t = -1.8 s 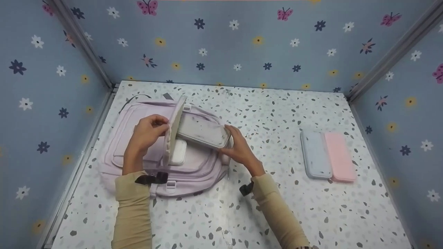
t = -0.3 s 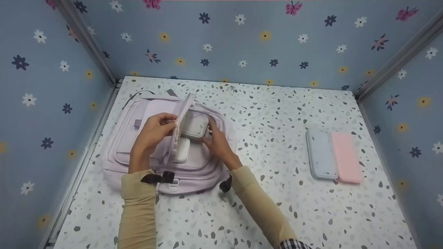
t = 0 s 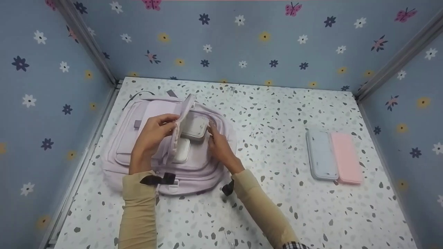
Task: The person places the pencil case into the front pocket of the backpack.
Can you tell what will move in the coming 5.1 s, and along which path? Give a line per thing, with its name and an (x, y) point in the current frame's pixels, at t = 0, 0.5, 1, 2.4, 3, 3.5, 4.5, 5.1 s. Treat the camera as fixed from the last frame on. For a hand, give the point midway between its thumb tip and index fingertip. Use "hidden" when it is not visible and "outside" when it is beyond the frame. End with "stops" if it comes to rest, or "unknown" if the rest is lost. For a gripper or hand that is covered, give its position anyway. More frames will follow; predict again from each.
left hand: (174, 117) (173, 117) (168, 118) (156, 119) stops
right hand: (205, 125) (199, 124) (217, 130) (282, 147) (305, 155) (320, 161) stops

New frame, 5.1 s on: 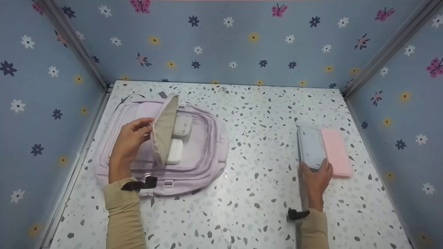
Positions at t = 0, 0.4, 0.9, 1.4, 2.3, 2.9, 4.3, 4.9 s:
light blue pencil case: (311, 147) (310, 144) (306, 138) (296, 132) (265, 130) (242, 137) (199, 155) (197, 152)
right hand: (310, 156) (310, 154) (307, 149) (298, 145) (274, 143) (254, 147) (214, 159) (215, 151)

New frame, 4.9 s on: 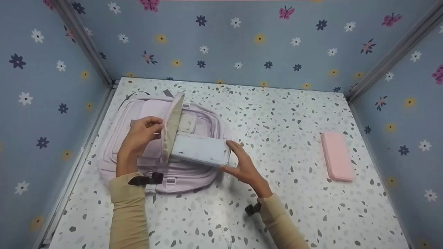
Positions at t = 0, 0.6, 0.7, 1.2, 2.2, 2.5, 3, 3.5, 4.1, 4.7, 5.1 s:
light blue pencil case: (200, 150) (196, 147) (194, 147) (187, 144) (187, 145) (185, 144) stops
left hand: (159, 121) (168, 120) (168, 120) (170, 120) (170, 121) (173, 120) (170, 121) (167, 121) (162, 122) stops
right hand: (218, 150) (209, 146) (206, 146) (189, 142) (197, 145) (190, 145) (191, 144) (212, 139) (236, 136) (257, 137) (268, 138)

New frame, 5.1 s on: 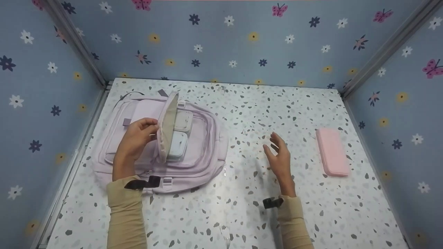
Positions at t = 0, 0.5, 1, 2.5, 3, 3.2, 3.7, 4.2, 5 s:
pink pencil case: (332, 151) (332, 151) (332, 151) (332, 150) (332, 150) (333, 150) (332, 147) (329, 142) (309, 131)
right hand: (264, 136) (283, 139) (302, 145) (330, 158) (332, 160) (333, 160) (333, 156) (331, 152) (314, 141)

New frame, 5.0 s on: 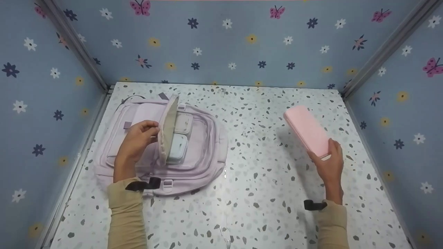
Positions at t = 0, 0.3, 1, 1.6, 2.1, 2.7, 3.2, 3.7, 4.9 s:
pink pencil case: (308, 131) (298, 129) (273, 128) (247, 131) (224, 134) (205, 136) (200, 133) (197, 131) (196, 130)
left hand: (155, 125) (155, 125) (157, 124) (159, 123) (160, 123) (165, 123) (170, 122) (176, 123) (178, 123)
right hand: (314, 142) (305, 139) (282, 136) (259, 137) (237, 139) (220, 138) (212, 134) (198, 129) (190, 138)

